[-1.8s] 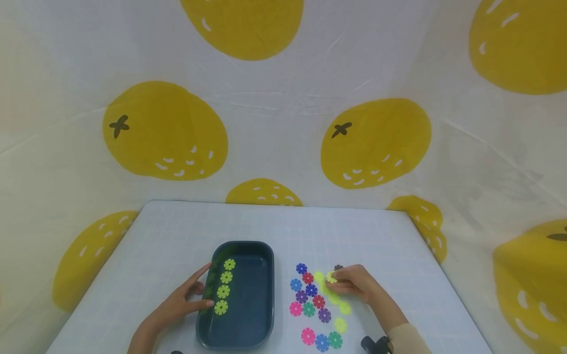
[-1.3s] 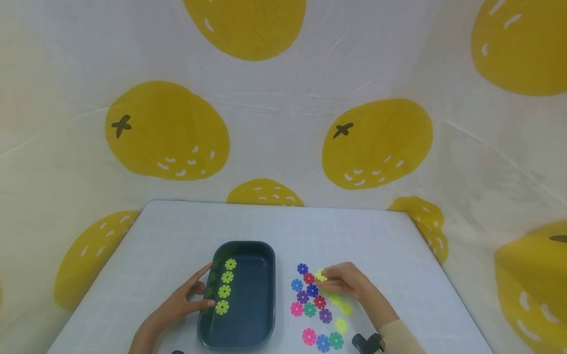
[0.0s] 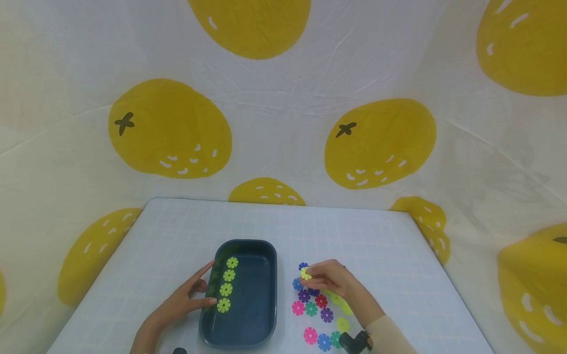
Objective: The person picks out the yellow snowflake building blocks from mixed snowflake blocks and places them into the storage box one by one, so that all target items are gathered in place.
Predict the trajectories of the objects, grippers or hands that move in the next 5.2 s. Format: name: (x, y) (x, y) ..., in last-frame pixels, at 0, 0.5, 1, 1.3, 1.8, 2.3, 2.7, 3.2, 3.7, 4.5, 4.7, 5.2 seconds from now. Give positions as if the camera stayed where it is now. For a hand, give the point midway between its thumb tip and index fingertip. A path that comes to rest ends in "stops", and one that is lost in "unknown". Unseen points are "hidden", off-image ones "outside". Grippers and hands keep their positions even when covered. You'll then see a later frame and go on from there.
yellow snowflake block: (306, 273) (296, 271) (282, 269) (273, 267) (259, 266) (237, 270) (229, 276) (224, 288) (223, 304) (221, 318) (218, 322) (220, 326)
right hand: (303, 273) (293, 270) (278, 269) (269, 267) (254, 266) (231, 271) (224, 277) (219, 289) (218, 306) (216, 317) (216, 316) (218, 310)

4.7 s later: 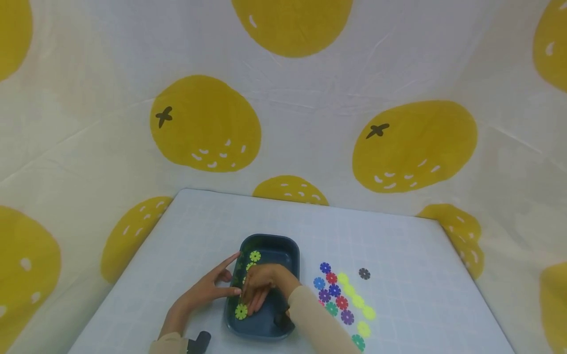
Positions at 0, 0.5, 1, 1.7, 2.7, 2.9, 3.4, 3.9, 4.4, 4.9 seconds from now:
right hand: (240, 307) (242, 300) (267, 252) (332, 250) (350, 275) (348, 276) (343, 280) (344, 279) (345, 280) (344, 273)

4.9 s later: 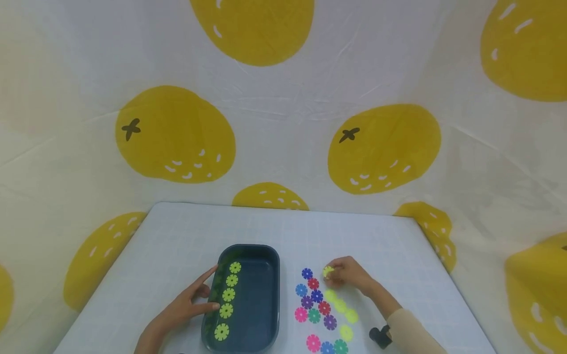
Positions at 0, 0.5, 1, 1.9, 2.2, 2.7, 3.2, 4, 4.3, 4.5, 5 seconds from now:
yellow snowflake block: (328, 271) (322, 269) (317, 266) (296, 259) (285, 256) (275, 256) (262, 255) (249, 258) (246, 258) stops
right hand: (325, 277) (321, 270) (315, 269) (293, 261) (282, 256) (271, 258) (259, 256) (246, 259) stops

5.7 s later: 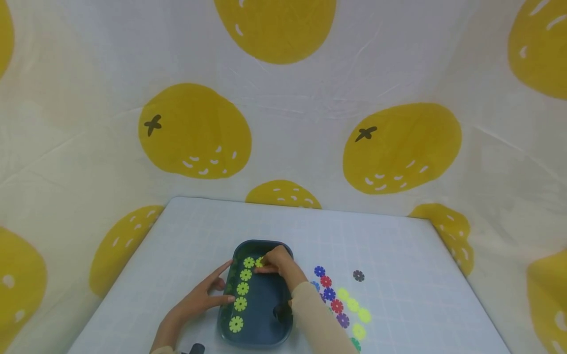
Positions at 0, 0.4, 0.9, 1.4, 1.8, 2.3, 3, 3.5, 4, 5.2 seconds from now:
right hand: (260, 264) (265, 262) (270, 260) (268, 258) (274, 248) (322, 254) (349, 285) (345, 293) stops

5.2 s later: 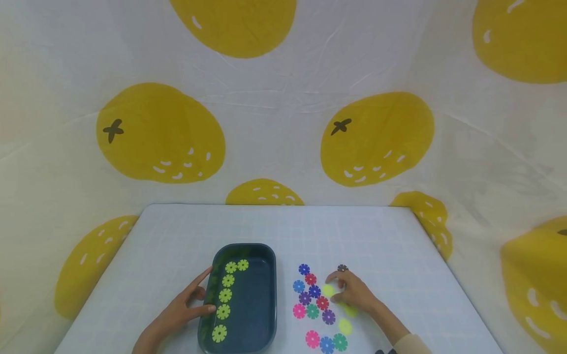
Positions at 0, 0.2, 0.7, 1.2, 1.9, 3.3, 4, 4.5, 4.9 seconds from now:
yellow snowflake block: (328, 291) (328, 291) (332, 292) (333, 285) (329, 281) (305, 277) (288, 275) (281, 274) (273, 274)
right hand: (329, 294) (329, 295) (332, 295) (330, 293) (328, 283) (301, 277) (286, 275) (279, 274) (270, 275)

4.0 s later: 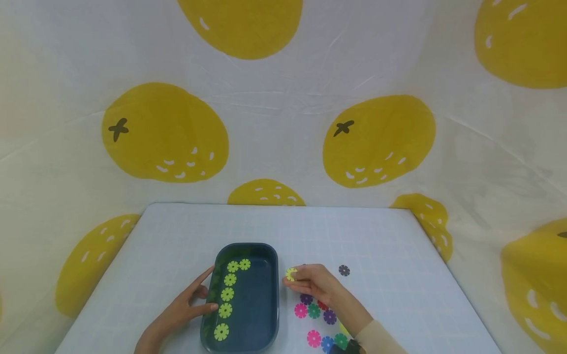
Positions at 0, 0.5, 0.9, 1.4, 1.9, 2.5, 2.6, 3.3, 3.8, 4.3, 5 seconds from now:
yellow snowflake block: (291, 274) (284, 274) (276, 273) (269, 272) (254, 273) (243, 267) (241, 266) (241, 267) (240, 265) (241, 264) (244, 275)
right hand: (289, 274) (281, 274) (272, 274) (264, 274) (249, 273) (240, 266) (237, 266) (239, 267) (238, 265) (238, 265) (243, 276)

